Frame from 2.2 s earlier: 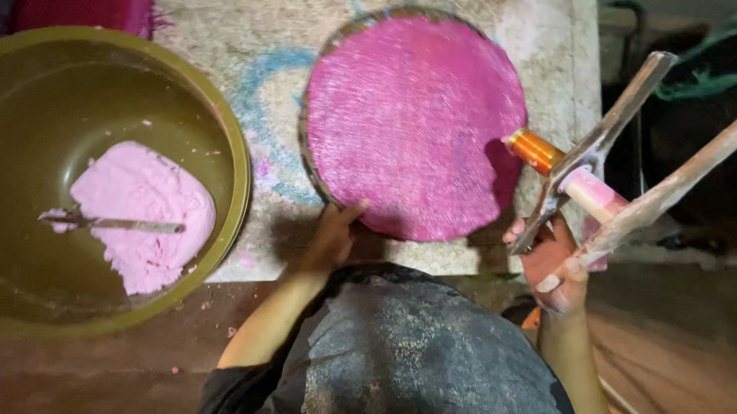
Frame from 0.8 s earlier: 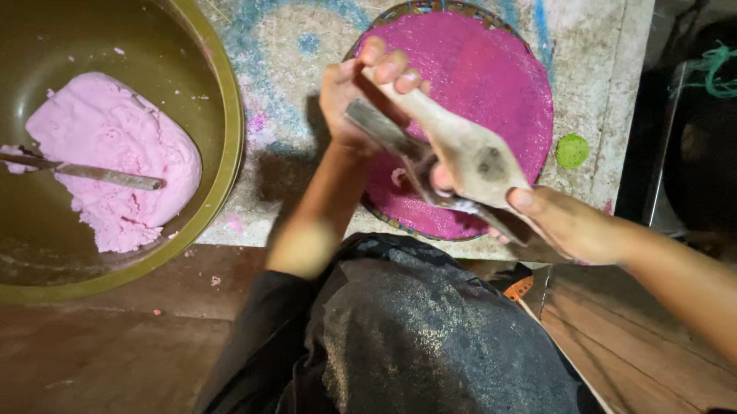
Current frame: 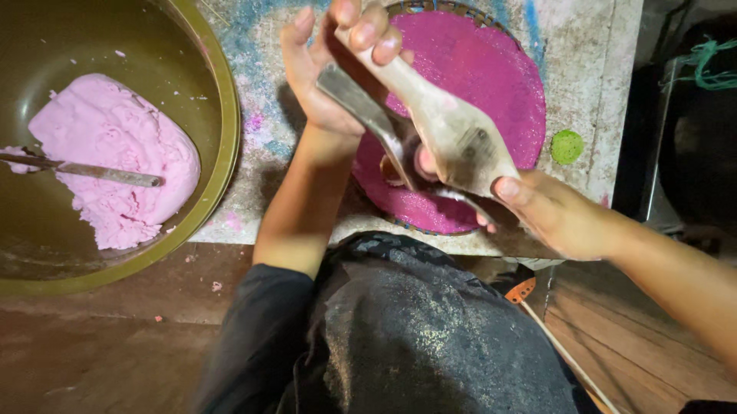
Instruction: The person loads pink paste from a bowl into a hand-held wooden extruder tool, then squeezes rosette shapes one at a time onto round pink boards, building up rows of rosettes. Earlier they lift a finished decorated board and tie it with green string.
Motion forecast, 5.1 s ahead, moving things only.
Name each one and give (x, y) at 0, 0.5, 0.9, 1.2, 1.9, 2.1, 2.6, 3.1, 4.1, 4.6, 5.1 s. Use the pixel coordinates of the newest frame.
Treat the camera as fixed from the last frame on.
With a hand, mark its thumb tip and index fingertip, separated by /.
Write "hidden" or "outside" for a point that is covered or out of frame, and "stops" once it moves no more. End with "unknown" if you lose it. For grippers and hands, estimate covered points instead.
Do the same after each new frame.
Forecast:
wooden extruder press with orange nozzle: (449, 149) (447, 139) (486, 132) (460, 120) (428, 125) (426, 138) (469, 137) (534, 185) (452, 168) (407, 83) (415, 81)
left hand: (303, 16)/(342, 27) (306, 1)/(348, 16) outside/(393, 15) outside/(361, 11) outside (332, 102)/(345, 73) (381, 190)/(382, 167) (395, 195)/(400, 165) (336, 70)/(419, 43) outside outside
right hand: (513, 186)/(491, 224) (506, 173)/(487, 211) (543, 163)/(519, 205) (515, 151)/(489, 189) (493, 165)/(463, 193) (491, 181)/(453, 187) (534, 191)/(476, 187) (580, 258)/(497, 210) (505, 189)/(462, 201) (459, 110)/(462, 149) (471, 106)/(471, 149)

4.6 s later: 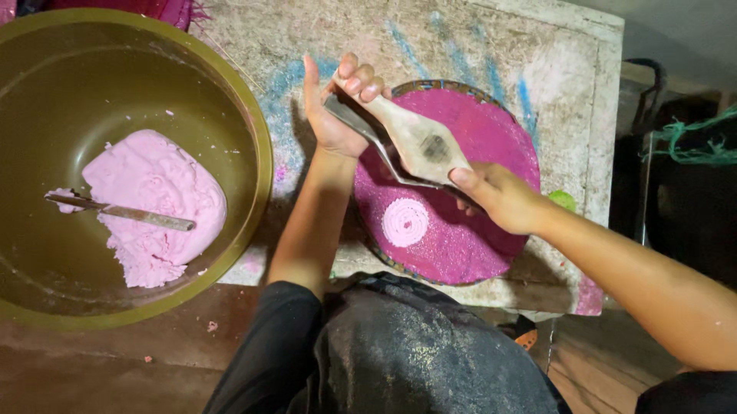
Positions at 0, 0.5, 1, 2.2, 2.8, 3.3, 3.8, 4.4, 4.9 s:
wooden extruder press with orange nozzle: (417, 147) (425, 147) (433, 141) (437, 141) (457, 103) (464, 93) (426, 87) (534, 101) (625, 181)
left hand: (305, 58)/(341, 79) (291, 53)/(336, 73) (294, 44)/(342, 62) (312, 49)/(354, 68) (351, 20)/(407, 24) (358, 42)/outside outside/(346, 5) (392, 133)/(378, 127) (354, 135)/(350, 138)
right hand: (461, 172)/(463, 204) (472, 171)/(472, 205) (485, 163)/(483, 202) (486, 159)/(489, 204) (502, 132)/(490, 153) (504, 124)/(497, 146) (468, 115)/(459, 144) (580, 152)/(516, 148) (658, 246)/(586, 216)

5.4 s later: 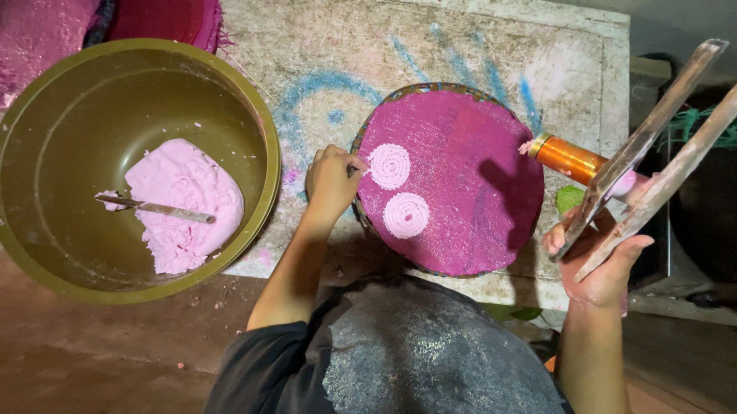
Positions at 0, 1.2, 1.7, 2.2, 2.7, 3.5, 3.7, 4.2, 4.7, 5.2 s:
wooden extruder press with orange nozzle: (622, 184) (631, 201) (606, 209) (600, 211) (595, 212) (431, 205) (449, 195) (457, 179) (464, 173) (476, 174)
pink paste rosette: (388, 166) (407, 198) (407, 198) (420, 237) (238, 199) hidden hidden hidden hidden hidden
left hand: (361, 171)/(363, 169) (247, 151)/(248, 136) (357, 168)/(353, 153) (406, 251)/(391, 201) (201, 194)/(207, 173) (336, 135)/(363, 156) (346, 128)/(374, 149) (347, 101)/(381, 123) (353, 93)/(387, 114) (368, 98)/(400, 117)
right hand: (657, 246)/(590, 213) (659, 264)/(587, 231) (643, 270)/(560, 243) (632, 271)/(559, 243) (636, 274)/(561, 243) (471, 225)/(475, 233) (487, 216)/(492, 221) (498, 200)/(501, 191) (504, 190)/(508, 194) (521, 193)/(530, 215)

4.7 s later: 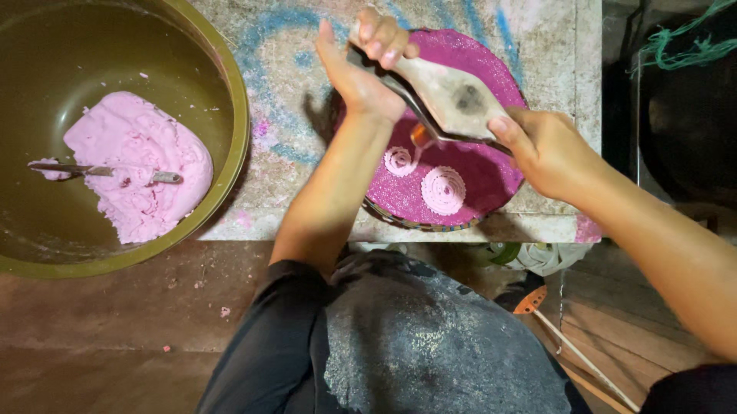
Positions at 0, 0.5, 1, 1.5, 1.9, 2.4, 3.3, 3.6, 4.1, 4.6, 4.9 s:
wooden extruder press with orange nozzle: (449, 103) (460, 105) (437, 123) (464, 110) (471, 94) (498, 126) (404, 174) (265, 270) (33, 180) outside outside
flat spatula stick: (107, 171) (107, 171) (107, 171) (107, 171) (107, 171) (107, 171) (107, 171) (107, 171) (107, 171) (107, 171) (123, 156)
left hand: (322, 16)/(363, 40) (339, 25)/(376, 44) (312, 42)/(348, 63) (395, 39)/(434, 42) (424, 129)/(426, 101) (381, 133)/(383, 127) (426, 204)/(444, 179) (309, 317)/(348, 275) (6, 165)/(38, 140) (37, 162)/(22, 135) (26, 163)/outside
right hand: (492, 117)/(493, 126) (508, 120)/(515, 147) (484, 139)/(487, 159) (514, 135)/(516, 155) (510, 123)/(510, 150) (542, 173)/(502, 184) (478, 222)/(495, 171) (345, 285)/(357, 225) (230, 197)/(247, 157) (148, 151)/(125, 128) (161, 164)/(149, 151)

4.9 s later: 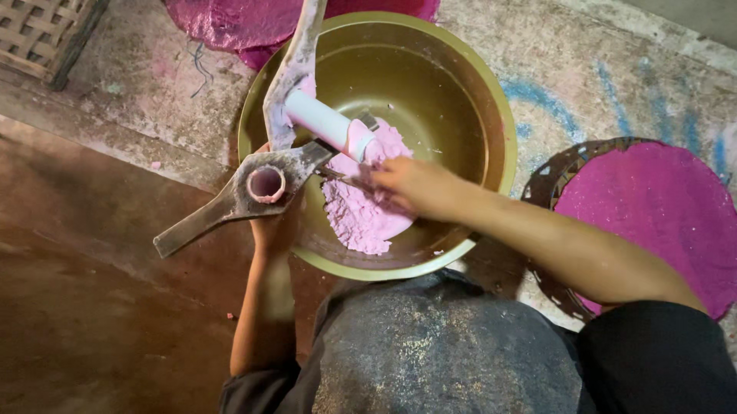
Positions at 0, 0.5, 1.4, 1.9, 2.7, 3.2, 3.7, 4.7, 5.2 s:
wooden extruder press with orange nozzle: (282, 155) (291, 163) (341, 164) (354, 130) (292, 81) (326, 112) (329, 138) (321, 137) (312, 142)
flat spatula stick: (357, 182) (386, 184) (460, 191) (399, 141) (399, 162) (426, 151) (380, 155) (386, 119) (384, 153)
left hand: (304, 174)/(283, 146) (316, 178)/(294, 146) (359, 177)/(343, 138) (362, 141)/(341, 97) (317, 99)/(280, 48) (331, 107)/(285, 50) (347, 161)/(337, 127) (328, 147)/(306, 102) (335, 151)/(322, 125)
right hand: (379, 196)/(371, 181) (372, 187)/(362, 163) (503, 199)/(470, 199) (419, 145)/(415, 145) (417, 184)/(400, 155) (436, 159)/(411, 150) (448, 202)/(443, 154) (475, 145)/(471, 119) (466, 175)/(444, 158)

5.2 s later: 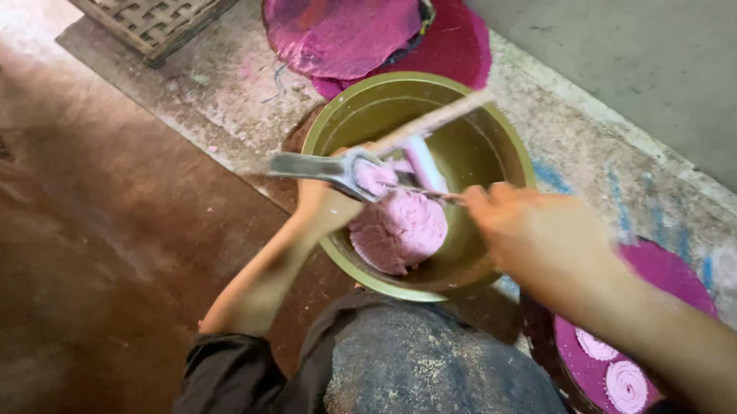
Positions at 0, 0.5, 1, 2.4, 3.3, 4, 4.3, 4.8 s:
wooden extruder press with orange nozzle: (371, 170) (388, 182) (354, 133) (497, 300) outside (669, 396) (637, 343) (655, 344)
round pink board: (628, 328) (628, 328) (628, 328) (628, 328) (587, 315) (632, 343) stops
flat spatula stick: (432, 193) (430, 199) (421, 208) (378, 211) stops
left hand: (387, 183)/(383, 159) (399, 194)/(396, 166) (374, 162)/(350, 106) (488, 317)/(500, 288) (556, 266)/(549, 246) (645, 291)/(661, 290) (591, 243)/(601, 247) (611, 227)/(620, 243)
right hand: (500, 227)/(484, 208) (472, 230)/(459, 204) (431, 224)/(425, 197) (519, 338)/(563, 318) outside outside (674, 397)/outside (702, 403)/(639, 413)

